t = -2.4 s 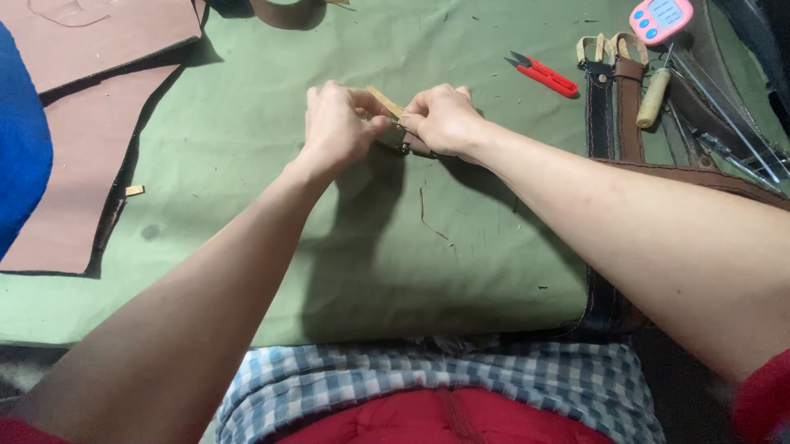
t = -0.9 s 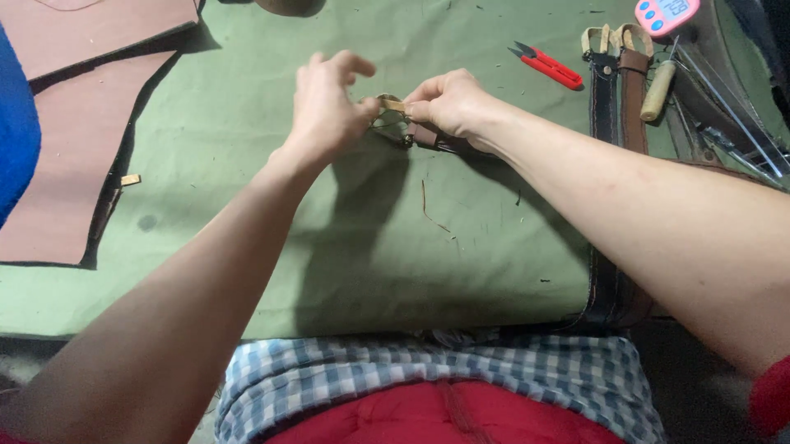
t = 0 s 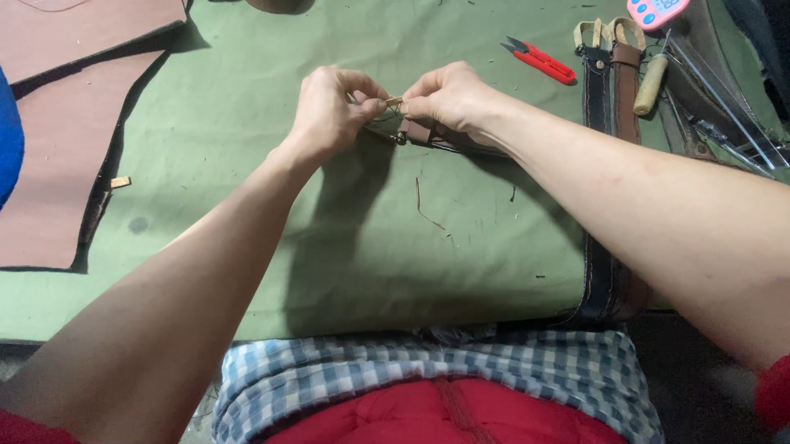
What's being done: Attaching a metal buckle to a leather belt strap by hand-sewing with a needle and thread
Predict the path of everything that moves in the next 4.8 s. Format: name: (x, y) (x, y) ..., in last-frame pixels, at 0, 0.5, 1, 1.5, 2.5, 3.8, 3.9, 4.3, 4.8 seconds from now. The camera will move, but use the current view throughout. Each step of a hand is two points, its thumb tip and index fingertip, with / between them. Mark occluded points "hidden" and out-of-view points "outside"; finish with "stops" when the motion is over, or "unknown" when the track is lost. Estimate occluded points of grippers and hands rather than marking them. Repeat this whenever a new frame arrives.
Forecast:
brown leather belt with metal buckle: (422, 132) (422, 132) (416, 136) (405, 137) (421, 139) (427, 119) stops
dark sewing thread: hidden hidden hidden hidden (390, 112) (402, 84) (402, 81) (406, 86) (413, 84)
left hand: (379, 106)/(388, 103) (388, 98)/(381, 105) (386, 91)/(377, 99) (383, 95)/(376, 102) stops
right hand: (397, 109)/(404, 104) (407, 110)/(405, 112) (410, 115)/(405, 125) (403, 109)/(401, 118) (399, 112)/(400, 126) (407, 87)/(407, 86) (407, 83)/(409, 78) (412, 83)/(416, 85) (420, 68)/(424, 53)

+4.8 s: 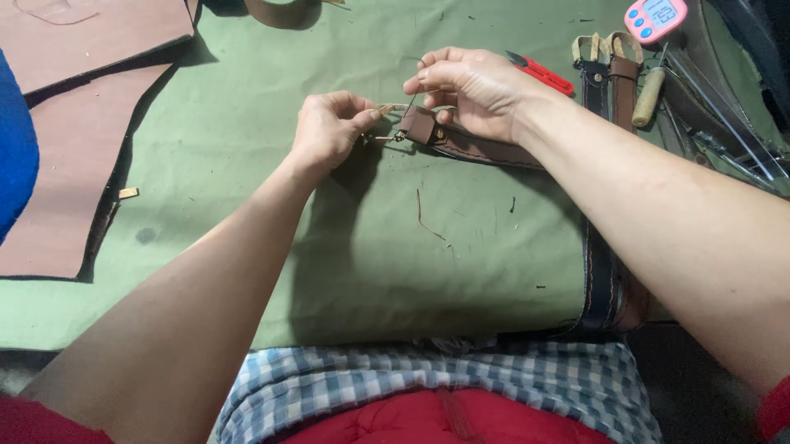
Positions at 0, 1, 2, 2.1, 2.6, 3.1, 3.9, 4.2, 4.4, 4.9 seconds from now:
small tan buckle prong strip: (383, 110) (368, 101) (336, 100) (335, 110) (340, 104) (368, 112) (353, 119) (376, 118) (387, 119) (392, 125)
brown leather belt with metal buckle: (428, 130) (424, 147) (415, 147) (415, 147) (418, 146) (421, 145) (426, 142) stops
dark sewing thread: (412, 99) (414, 84) (410, 88) (422, 84) (417, 84) (419, 81) (425, 80) stops
left hand: (380, 112)/(378, 116) (366, 107)/(363, 109) (330, 99)/(336, 99) (324, 110)/(332, 111) (334, 108)/(336, 107) (353, 115)/(352, 110) (337, 112)/(339, 104) (363, 114)/(357, 107) (376, 111)/(363, 106) (383, 118)/(376, 114)
right hand: (420, 83)/(423, 69) (430, 86)/(429, 94) (430, 94)/(425, 102) (431, 88)/(430, 98) (423, 86)/(421, 94) (423, 88)/(426, 93) stops

